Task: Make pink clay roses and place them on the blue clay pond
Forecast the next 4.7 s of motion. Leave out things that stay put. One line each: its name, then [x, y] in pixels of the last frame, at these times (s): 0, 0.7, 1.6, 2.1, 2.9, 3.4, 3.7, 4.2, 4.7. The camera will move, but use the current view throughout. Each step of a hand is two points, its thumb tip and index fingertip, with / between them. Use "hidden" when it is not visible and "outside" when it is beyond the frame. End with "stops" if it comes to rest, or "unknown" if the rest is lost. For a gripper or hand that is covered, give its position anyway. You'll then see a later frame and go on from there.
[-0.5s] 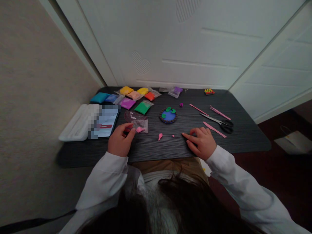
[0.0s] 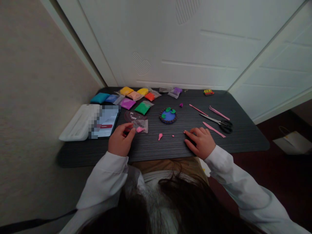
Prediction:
right hand: [187, 142]/[185, 132] [186, 144]/[187, 129] [185, 143]/[188, 130] [183, 144]/[186, 131] [182, 144]/[186, 131] stops

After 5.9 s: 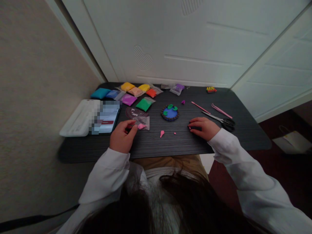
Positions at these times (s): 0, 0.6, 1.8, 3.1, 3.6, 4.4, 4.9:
right hand: [192, 130]/[188, 126] [192, 130]/[191, 127] [191, 134]/[189, 127] [188, 139]/[189, 126] unknown

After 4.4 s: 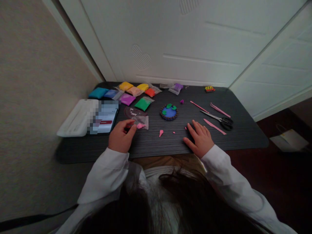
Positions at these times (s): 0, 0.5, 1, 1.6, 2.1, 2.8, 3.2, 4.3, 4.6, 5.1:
small pink clay petal: [186, 128] hidden hidden hidden [186, 128] [185, 129] [184, 129] [191, 129] [194, 129] [194, 136]
left hand: [136, 126]/[134, 122] [136, 126]/[135, 122] [136, 126]/[134, 122] [136, 126]/[134, 122] [135, 126]/[134, 122] [136, 126]/[134, 122] [136, 126]/[134, 122] [136, 126]/[134, 122] [134, 126]/[132, 120] [152, 131]/[153, 122]
right hand: [185, 139]/[188, 125] [186, 140]/[186, 127] [185, 140]/[185, 128] [185, 139]/[185, 128] [185, 138]/[186, 128] [187, 136]/[184, 129] [189, 136]/[185, 129] [187, 139]/[185, 130] [195, 134]/[194, 128] [194, 138]/[195, 137]

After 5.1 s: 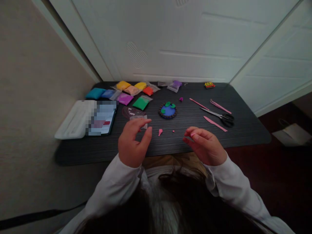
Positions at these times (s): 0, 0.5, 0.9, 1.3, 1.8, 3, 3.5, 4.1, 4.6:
small pink clay petal: [193, 135] [182, 146] [179, 146] [177, 149] [176, 153] [179, 152] [178, 150] [181, 147] [183, 146]
left hand: [150, 131]/[150, 121] [178, 155]/[178, 146] [177, 154]/[174, 145] [175, 153]/[173, 145] [175, 155]/[174, 147] [180, 160]/[184, 156] [175, 154]/[181, 151] [163, 140]/[163, 135] [162, 135]/[161, 133]
right hand: [193, 137]/[194, 136] [183, 149]/[183, 147] [181, 149]/[178, 147] [185, 151]/[178, 150] [186, 158]/[178, 156] [184, 158]/[181, 154] [187, 155]/[187, 147] [183, 151]/[181, 147] [186, 148]/[184, 146]

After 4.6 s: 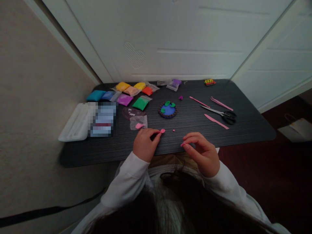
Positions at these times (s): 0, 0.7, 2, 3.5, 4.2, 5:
small pink clay petal: [183, 145] [193, 146] [183, 139] stops
pink clay rose: [162, 131] [172, 139] [178, 138] [176, 139] [176, 138] [175, 137]
left hand: [162, 134]/[161, 132] [172, 145]/[170, 141] [178, 147]/[173, 142] [179, 150]/[175, 142] [177, 147]/[174, 140] [177, 147]/[173, 139]
right hand: [186, 147]/[184, 145] [194, 150]/[193, 148] [184, 144]/[183, 142] [183, 149]/[181, 143] [188, 142]/[186, 140] [187, 142]/[184, 140]

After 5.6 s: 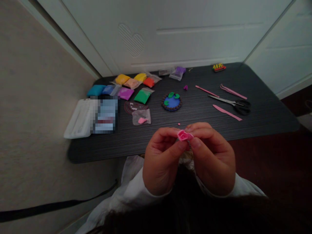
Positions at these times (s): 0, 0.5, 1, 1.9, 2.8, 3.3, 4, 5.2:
small pink clay petal: [190, 136] [192, 139] [196, 141] [198, 146] [194, 143] hidden hidden hidden
pink clay rose: [183, 135] [186, 140] [191, 143] [192, 148] [189, 145] [190, 147] [190, 146] [188, 150]
left hand: [187, 142]/[178, 135] [186, 148]/[180, 140] [185, 152]/[184, 143] [187, 155]/[189, 146] [185, 154]/[183, 143] [187, 152]/[186, 144] [188, 151]/[186, 145] [182, 151]/[182, 146]
right hand: [192, 142]/[191, 138] [190, 146]/[190, 142] [195, 147]/[193, 143] [195, 151]/[193, 146] [202, 154]/[202, 139] [200, 159]/[194, 150] [199, 152]/[193, 150] [196, 158]/[194, 149]

